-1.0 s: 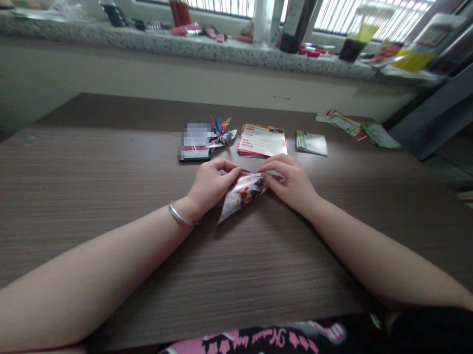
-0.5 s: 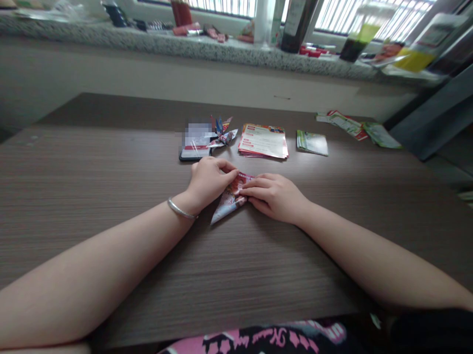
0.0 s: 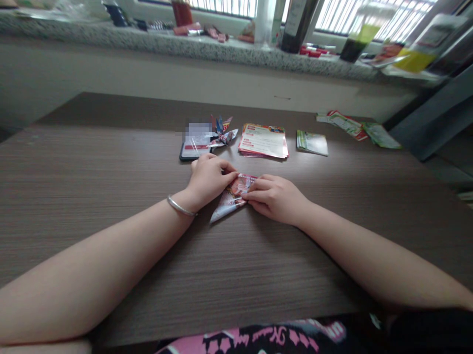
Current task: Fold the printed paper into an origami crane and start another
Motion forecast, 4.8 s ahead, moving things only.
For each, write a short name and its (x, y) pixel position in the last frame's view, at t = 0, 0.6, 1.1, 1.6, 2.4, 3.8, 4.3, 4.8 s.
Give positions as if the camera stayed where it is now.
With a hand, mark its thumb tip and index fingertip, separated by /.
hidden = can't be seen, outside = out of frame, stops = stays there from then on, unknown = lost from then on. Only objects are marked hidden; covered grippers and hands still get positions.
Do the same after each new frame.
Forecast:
colorful printed square paper sheet: (235, 195) (236, 194) (243, 193) (243, 191) (256, 180) (245, 197) (245, 197) (233, 196)
left hand: (237, 172)/(234, 175) (239, 172)/(236, 174) (245, 172)/(243, 172) (245, 173)/(242, 178) (253, 198)/(257, 193) (244, 179)/(241, 170) (246, 179)/(243, 182) (237, 175)/(234, 180)
right hand: (249, 202)/(244, 201) (252, 198)/(251, 195) (258, 181)/(257, 184) (258, 180)/(257, 183) (265, 174)/(266, 178) (258, 185)/(259, 186) (258, 184)/(258, 187) (250, 203)/(240, 202)

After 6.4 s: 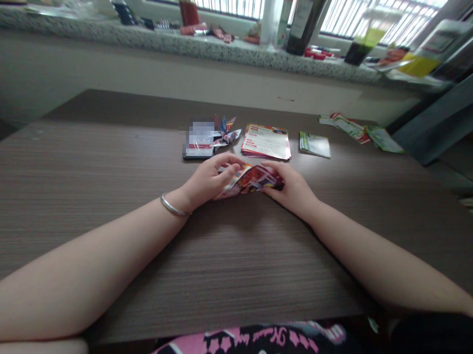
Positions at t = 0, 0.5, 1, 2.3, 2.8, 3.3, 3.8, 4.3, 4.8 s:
colorful printed square paper sheet: (249, 180) (252, 190) (261, 200) (268, 206) (268, 206) (268, 205) (268, 204) (270, 200) (246, 194)
left hand: (242, 166)/(244, 166) (245, 195)/(253, 190) (250, 212)/(256, 192) (248, 198)/(259, 195) (249, 196)/(257, 194) (248, 197)/(256, 194) (259, 202)/(259, 191) (262, 203)/(261, 190) (242, 188)/(248, 182)
right hand: (263, 188)/(259, 168) (266, 205)/(259, 207) (282, 193)/(282, 199) (268, 183)/(270, 186) (268, 183)/(270, 184) (267, 183)/(269, 184) (265, 181)/(268, 183) (285, 196)/(273, 185) (263, 198)/(256, 186)

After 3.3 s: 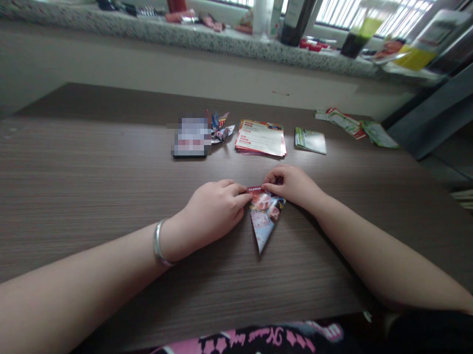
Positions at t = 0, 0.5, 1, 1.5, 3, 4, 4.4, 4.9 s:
colorful printed square paper sheet: (265, 211) (265, 210) (268, 207) (241, 200) (246, 195) (238, 202) stops
left hand: (244, 204)/(252, 199) (256, 210)/(255, 197) (259, 211)/(257, 196) (236, 194)/(243, 187) (239, 192)/(241, 173) (237, 188)/(237, 184) stops
right hand: (263, 187)/(266, 187) (262, 185)/(265, 186) (283, 203)/(270, 190) (259, 205)/(251, 192) (260, 205)/(254, 196) (257, 206)/(246, 190) stops

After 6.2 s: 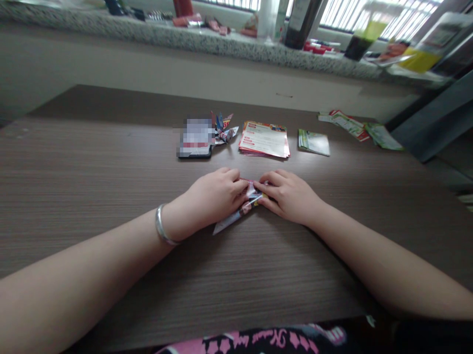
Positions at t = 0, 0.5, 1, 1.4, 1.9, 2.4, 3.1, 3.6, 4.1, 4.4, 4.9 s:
colorful printed square paper sheet: (248, 200) (250, 196) (250, 192) (251, 192) (253, 193) (254, 194) (254, 195) (254, 193) (255, 179) stops
left hand: (249, 194)/(245, 189) (248, 200)/(245, 191) (251, 201)/(247, 191) (250, 202)/(245, 190) (250, 205)/(247, 185) (249, 206)/(247, 185) (248, 207)/(246, 186) (249, 212)/(248, 182) (247, 199)/(259, 196) (246, 199)/(250, 194) (239, 201)/(250, 190)
right hand: (257, 201)/(252, 186) (258, 202)/(252, 195) (258, 206)/(253, 204) (261, 210)/(250, 209) (269, 203)/(264, 204) (286, 193)/(277, 196) (296, 187)/(287, 191) (279, 191)/(270, 193) (267, 204)/(266, 200) stops

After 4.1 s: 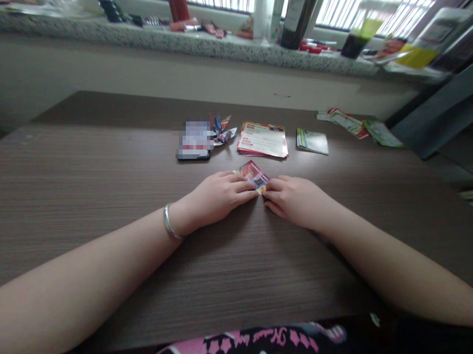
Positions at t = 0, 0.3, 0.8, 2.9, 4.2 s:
left hand: (247, 198)/(258, 194) (246, 198)/(250, 193) (240, 200)/(249, 189) (213, 183)/(203, 192) (223, 188)/(211, 189)
right hand: (266, 202)/(265, 199) (265, 204)/(265, 198) (268, 203)/(267, 199) (272, 194)/(274, 192) (283, 183)/(290, 187)

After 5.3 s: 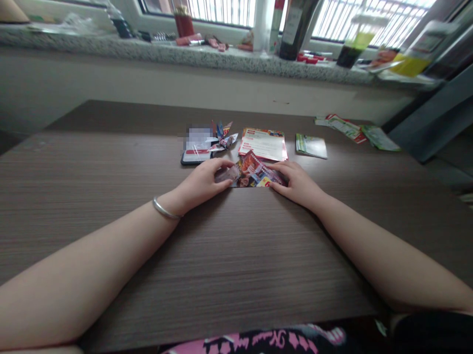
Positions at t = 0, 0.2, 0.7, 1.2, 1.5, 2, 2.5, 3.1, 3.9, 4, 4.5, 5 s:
colorful printed square paper sheet: (251, 173) (251, 174) (255, 192) (263, 201) (255, 192) (251, 187) (253, 183) (259, 175) (257, 186) (257, 188) (254, 192) (251, 197)
left hand: (232, 180)/(234, 167) (232, 178)/(234, 170) (239, 188)/(241, 190) (234, 203)/(256, 191) (242, 205)/(252, 189) (245, 200)/(244, 188) (243, 200)/(248, 169) (238, 194)/(249, 184) (240, 201)/(242, 196) (238, 200)/(245, 196) (238, 200)/(244, 193) (241, 221)/(243, 190)
right hand: (271, 183)/(264, 167) (272, 183)/(264, 167) (276, 178)/(273, 176) (267, 186)/(263, 182) (265, 194)/(260, 182) (262, 203)/(259, 189) (267, 191)/(266, 190) (279, 174)/(285, 180) (273, 185)/(272, 184) (270, 190)/(264, 189) (268, 202)/(256, 196) (267, 223)/(252, 198)

